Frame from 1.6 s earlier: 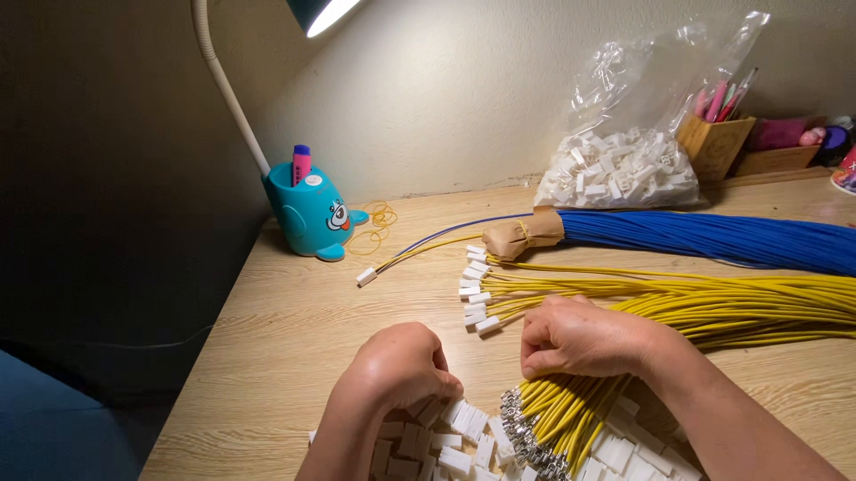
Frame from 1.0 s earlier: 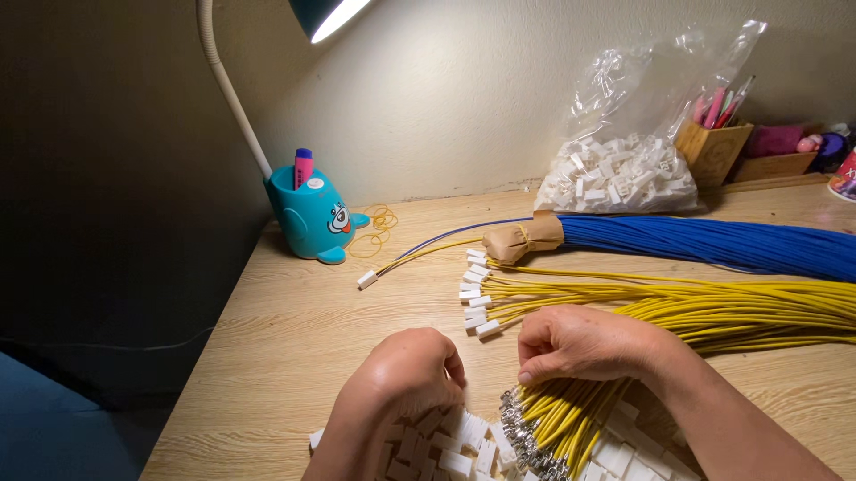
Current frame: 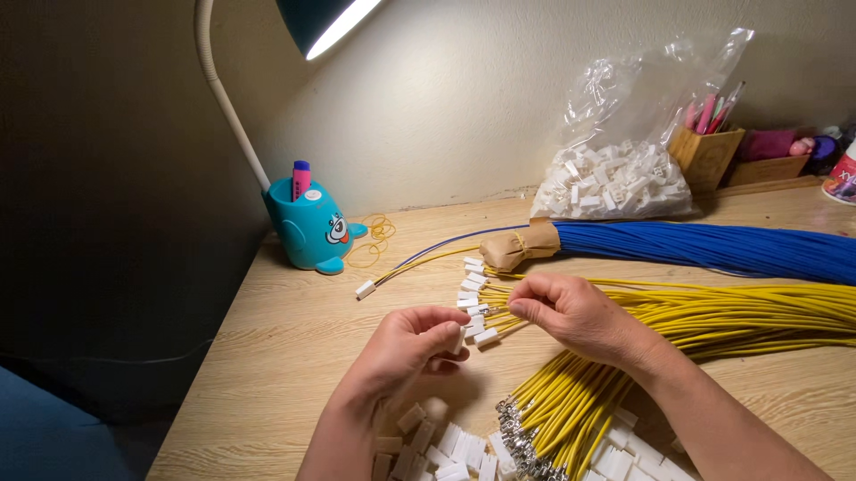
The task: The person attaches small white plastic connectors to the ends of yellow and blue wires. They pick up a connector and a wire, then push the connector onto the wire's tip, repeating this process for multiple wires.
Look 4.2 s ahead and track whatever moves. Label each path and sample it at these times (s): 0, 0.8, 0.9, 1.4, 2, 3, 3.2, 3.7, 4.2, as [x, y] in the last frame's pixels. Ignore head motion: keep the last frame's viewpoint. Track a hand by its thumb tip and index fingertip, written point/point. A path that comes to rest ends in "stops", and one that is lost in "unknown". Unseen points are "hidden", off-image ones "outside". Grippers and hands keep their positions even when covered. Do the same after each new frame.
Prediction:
small white plastic connector: [457, 339] [464, 318] [468, 316] [467, 314] [480, 314] [485, 323] [485, 323] [491, 324] [478, 336]
yellow wire with metal tip: [507, 309] [506, 310] [506, 309] [504, 311] [500, 316] [500, 322] [499, 322] [501, 324] [511, 339]
left hand: [461, 328]/[469, 321] [466, 318]/[465, 304] [463, 316]/[463, 306] [462, 321]/[464, 305] [474, 321]/[475, 311] [481, 325]/[478, 317] [481, 325]/[477, 316] [485, 323]/[479, 315] [466, 334]/[467, 320]
right hand: [511, 306]/[515, 316] [511, 310]/[512, 313] [512, 310]/[512, 312] [511, 311]/[513, 312] [506, 315]/[510, 316] [509, 319]/[512, 322] [507, 320]/[511, 321] [499, 322]/[508, 325] [526, 368]/[524, 361]

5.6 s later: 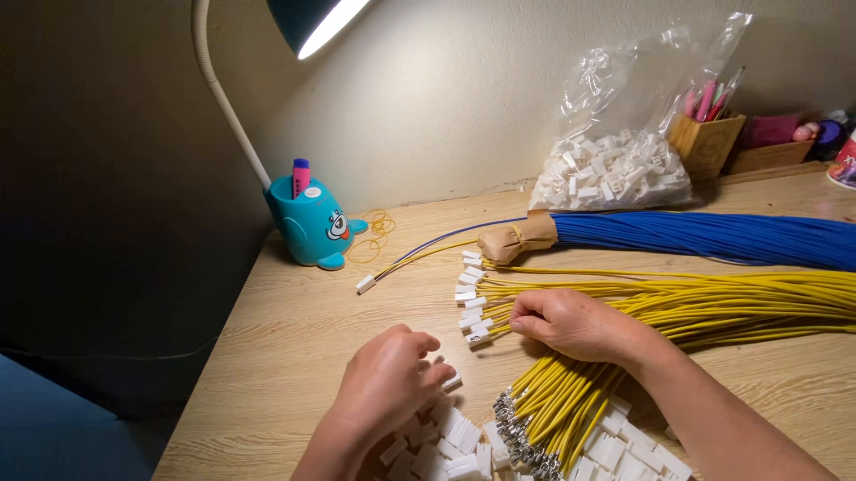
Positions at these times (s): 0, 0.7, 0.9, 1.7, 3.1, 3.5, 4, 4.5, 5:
small white plastic connector: [443, 367] [456, 346] [464, 322] [471, 324] [480, 323] [482, 317] [483, 313] [484, 315] [476, 327]
yellow wire with metal tip: [507, 325] [511, 315] [514, 303] [510, 315] [506, 317] [502, 309] [500, 308] [498, 313] [503, 322]
left hand: [449, 375]/[432, 369] [471, 365]/[461, 346] [464, 339]/[461, 315] [463, 325]/[472, 315] [482, 330]/[484, 315] [481, 324]/[485, 311] [482, 322]/[484, 309] [483, 320]/[487, 308] [459, 331]/[458, 307]
right hand: [514, 326]/[521, 335] [515, 314]/[520, 323] [520, 305]/[512, 311] [520, 316]/[516, 315] [515, 316]/[515, 316] [509, 307]/[513, 311] [506, 310]/[508, 311] [499, 314]/[503, 317] [504, 329]/[504, 316]

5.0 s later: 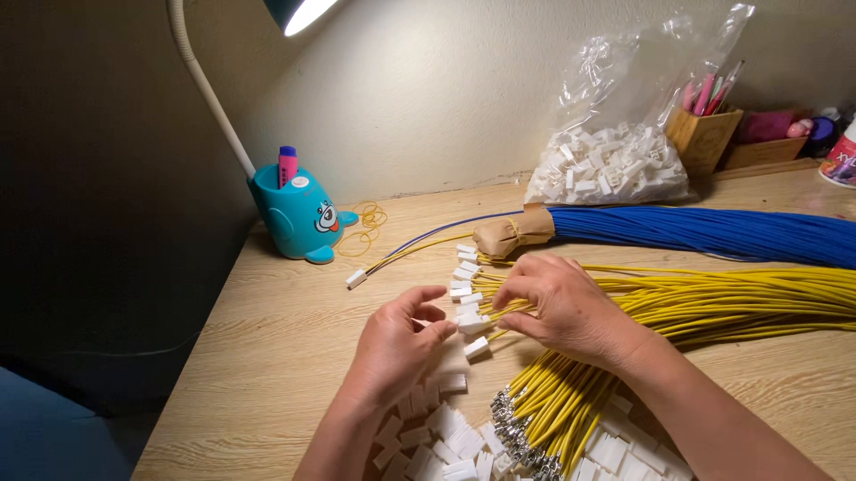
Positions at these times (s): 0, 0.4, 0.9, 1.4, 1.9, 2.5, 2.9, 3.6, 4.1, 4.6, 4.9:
small white plastic connector: hidden [456, 380] [466, 341] [445, 314] [447, 313] [457, 314] [460, 315] [470, 314] stops
yellow wire with metal tip: hidden [512, 380] [499, 340] [496, 306] [496, 301] [495, 309] [492, 311] [487, 314] stops
left hand: [452, 327]/[451, 303] [461, 398]/[452, 372] [468, 344]/[467, 337] [440, 310]/[441, 302] [446, 317]/[452, 300] [448, 308]/[458, 313] [451, 308]/[453, 309] [464, 310]/[460, 315] [466, 314]/[459, 314] [466, 313]/[465, 316] [467, 313]/[465, 318]
right hand: [498, 326]/[498, 313] [512, 374]/[514, 374] [505, 336]/[518, 345] [504, 306]/[506, 314] [502, 300]/[506, 310] [499, 310]/[499, 313] [499, 313]/[498, 315] [492, 314]/[500, 316] stops

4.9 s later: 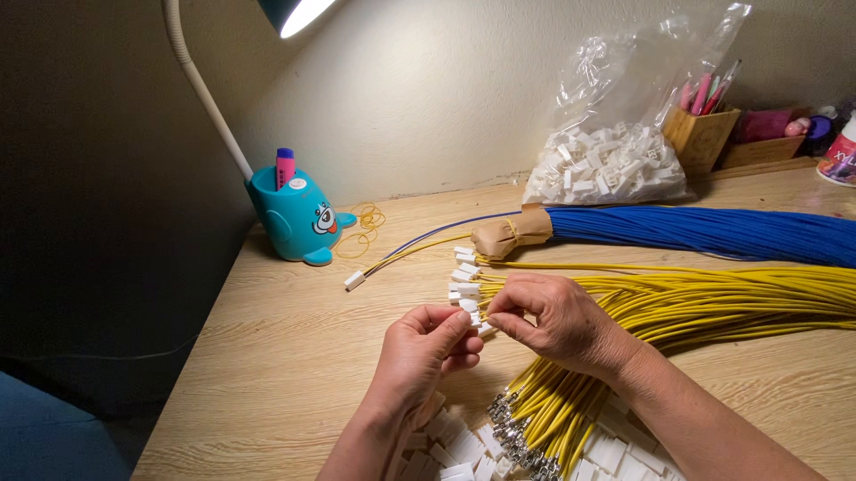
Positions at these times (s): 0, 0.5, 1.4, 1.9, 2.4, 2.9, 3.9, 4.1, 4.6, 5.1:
small white plastic connector: [473, 318] [475, 315] [488, 394] stops
yellow wire with metal tip: [486, 318] [484, 316] [516, 381] stops
small white plastic connector: hidden hidden hidden hidden [434, 406] [452, 351] [454, 320] [453, 319] [463, 314] [466, 311]
yellow wire with metal tip: hidden hidden [525, 377] [508, 360] [506, 357] [501, 334] [501, 304] [499, 305] stops
left hand: [467, 314]/[465, 319] [467, 313]/[466, 314] [439, 395]/[431, 370] [431, 409]/[436, 406] [422, 419]/[426, 407] [440, 362]/[438, 361] [456, 327]/[468, 298] [455, 318]/[460, 302] [453, 308]/[452, 310] [458, 308]/[458, 309]
right hand: [490, 318]/[500, 322] [488, 318]/[498, 323] [529, 380]/[525, 377] [517, 359]/[521, 362] [515, 356]/[514, 358] [508, 335]/[511, 341] [508, 302]/[510, 306] [508, 302]/[510, 306] [505, 313]/[506, 313] [506, 310]/[509, 310]

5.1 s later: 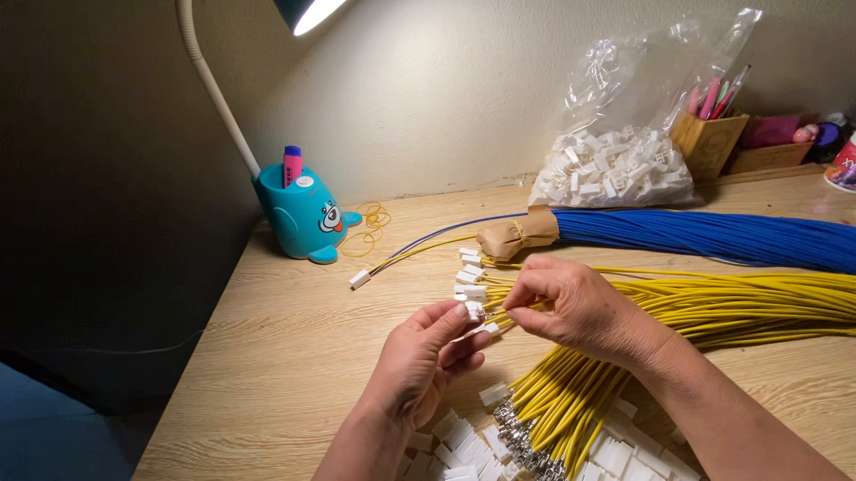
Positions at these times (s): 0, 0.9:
left hand: [464, 308]/[464, 310] [483, 313]/[479, 308]

